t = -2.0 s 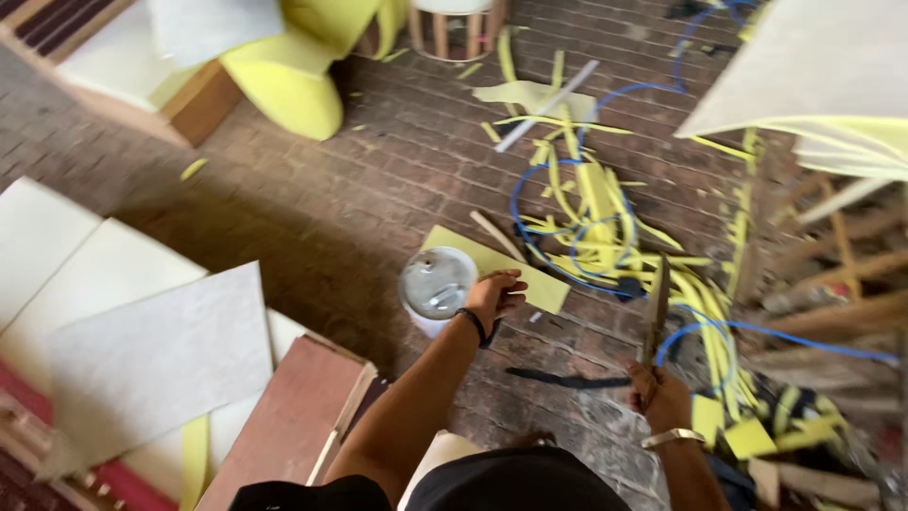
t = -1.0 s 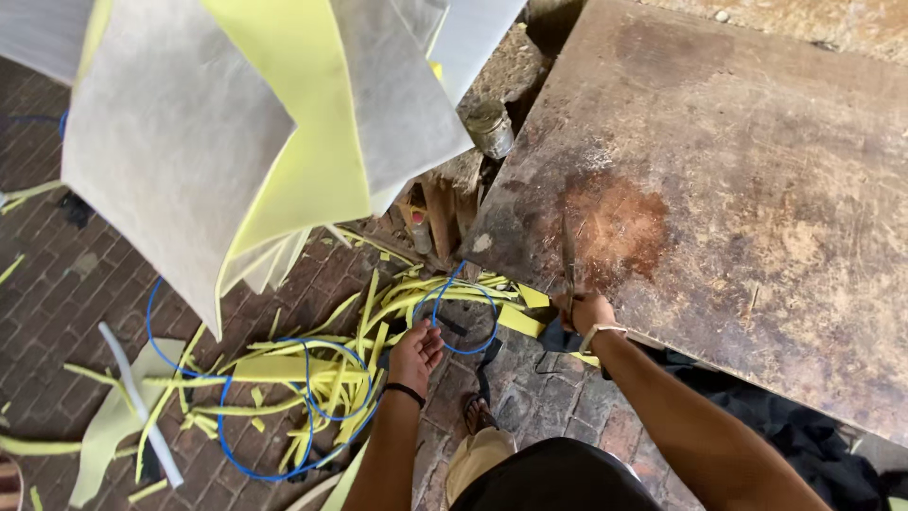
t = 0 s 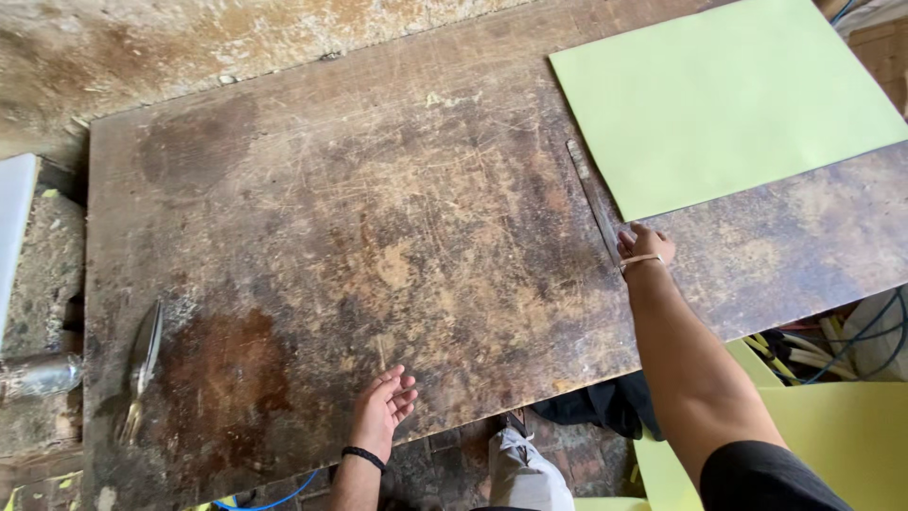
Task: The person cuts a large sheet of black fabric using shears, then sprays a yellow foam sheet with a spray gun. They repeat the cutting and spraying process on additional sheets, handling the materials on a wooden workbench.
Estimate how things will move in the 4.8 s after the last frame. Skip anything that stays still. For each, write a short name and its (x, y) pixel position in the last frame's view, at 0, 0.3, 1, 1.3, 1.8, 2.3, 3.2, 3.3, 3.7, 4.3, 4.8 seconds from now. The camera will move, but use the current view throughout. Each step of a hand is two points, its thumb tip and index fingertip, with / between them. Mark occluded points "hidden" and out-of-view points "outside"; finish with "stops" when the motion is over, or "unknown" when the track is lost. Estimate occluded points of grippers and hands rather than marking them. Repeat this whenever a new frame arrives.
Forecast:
rectangular pale yellow foam sheet: (726, 102) (708, 92) (610, 145) (520, 246) (397, 289) (404, 291) stops
metal spray gun with cup: (40, 375) (40, 375) (40, 375) (40, 375) (40, 375) (40, 375) (40, 375) (40, 375) (27, 383) outside (25, 324)
blue air hose: (277, 501) (277, 501) (277, 501) (277, 501) (277, 501) (277, 501) (277, 501) (277, 501) (277, 501) (277, 501) (331, 492)
left hand: (391, 383)/(399, 374) (421, 350)/(427, 341) (401, 304)/(422, 303) (367, 326)/(360, 324) (275, 406)/(273, 396) (279, 424)/(279, 420) (163, 457)/(145, 449) (138, 444)/(116, 436) (78, 383)/(8, 403) outside (21, 349)/outside
right hand: (636, 225)/(650, 228) (644, 183)/(637, 196) (477, 240)/(472, 245) (461, 368)/(454, 371) (442, 371)/(445, 371) (441, 388)/(439, 402) (317, 372)/(325, 371) (284, 374)/(294, 371) (218, 387)/(230, 384) (161, 433)/(175, 420) (90, 382)/(111, 341)

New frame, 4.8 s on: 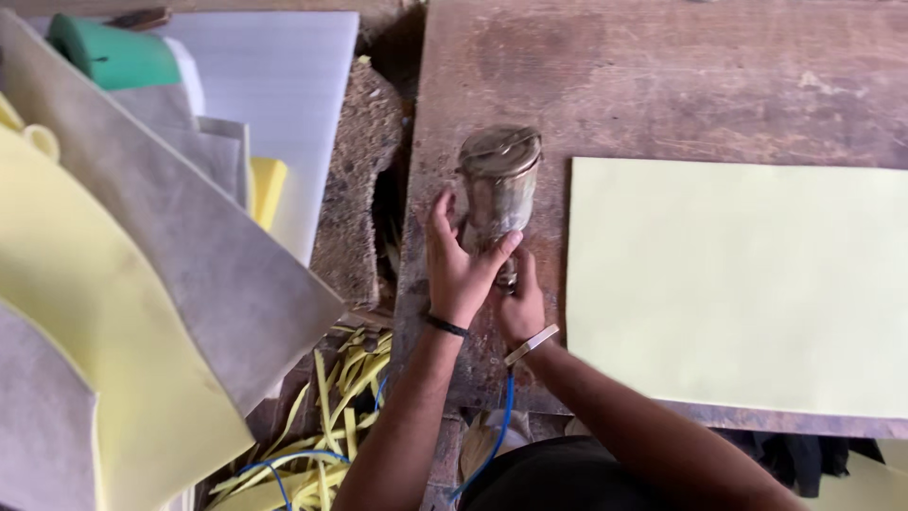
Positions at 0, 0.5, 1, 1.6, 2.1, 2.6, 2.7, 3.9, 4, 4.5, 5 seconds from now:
metal spray gun with cup: (499, 206) (729, 210) (770, 187) outside outside outside outside (837, 341) (846, 360) outside outside
blue air hose: (504, 426) (579, 382) (568, 380) (652, 383) (694, 401) (674, 469) (665, 486) (556, 411) (577, 431) (616, 417) (640, 422)
left hand: (512, 236)/(449, 199) (568, 398)/(563, 405) (548, 403)/(543, 410) (660, 428)/(652, 436) (732, 432)/(721, 433) (735, 448)/(725, 434) (722, 460)/(714, 446) (489, 445)/(481, 430) (518, 445)/(508, 427) (590, 416)/(581, 401) (642, 410)/(630, 399)
right hand: (490, 278)/(512, 243) (680, 247)/(684, 250) (723, 231)/(726, 234) outside outside outside outside (771, 406)/(800, 371) (787, 434)/(807, 404) outside outside

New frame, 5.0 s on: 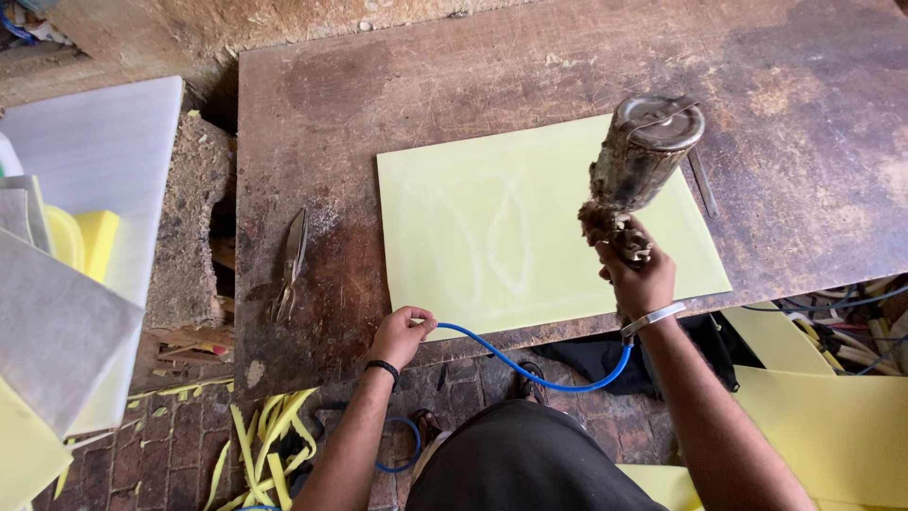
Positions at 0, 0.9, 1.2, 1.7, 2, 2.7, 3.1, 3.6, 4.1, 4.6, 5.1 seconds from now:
metal spray gun with cup: (631, 187) (730, 218) (733, 217) (792, 257) (813, 207) (525, 245) (694, 308) (820, 303) (516, 244) (260, 258) (228, 248)
blue air hose: (525, 372) (569, 394) (568, 388) (620, 434) (606, 393) (472, 405) (531, 454) (548, 452) (499, 463) (288, 469) (288, 469)
left hand: (435, 323)/(429, 320) (488, 325)/(482, 317) (499, 322)/(493, 316) (546, 343)/(539, 331) (518, 342)/(511, 335) (403, 388)/(396, 377) (428, 401)/(426, 384) (469, 383)/(470, 376) (502, 398)/(481, 348) (272, 329)/(273, 319) (257, 302)/(256, 305)
right hand: (602, 249)/(624, 220) (681, 272)/(701, 254) (685, 270)/(700, 252) (740, 308)/(751, 294) (745, 266)/(764, 247) (533, 303)/(540, 268) (663, 344)/(674, 330) (731, 343)/(746, 318) (499, 303)/(517, 261) (328, 330)/(336, 268) (362, 333)/(375, 305)

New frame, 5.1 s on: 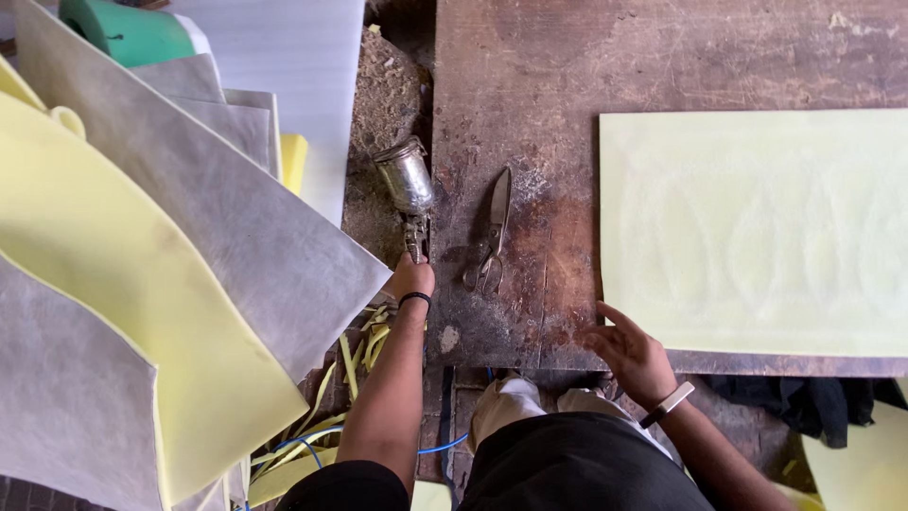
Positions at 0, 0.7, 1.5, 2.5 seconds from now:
metal spray gun with cup: (410, 196) (417, 214) hidden hidden
large black fabric sheet: (794, 402) (794, 402) (794, 402) (845, 375)
left hand: (421, 257)/(416, 258) (519, 288)/(513, 269) (763, 397)/(762, 386) (789, 434)/(799, 445)
right hand: (592, 338)/(599, 304) (763, 439)/(768, 413) outside (830, 455)/(820, 461)

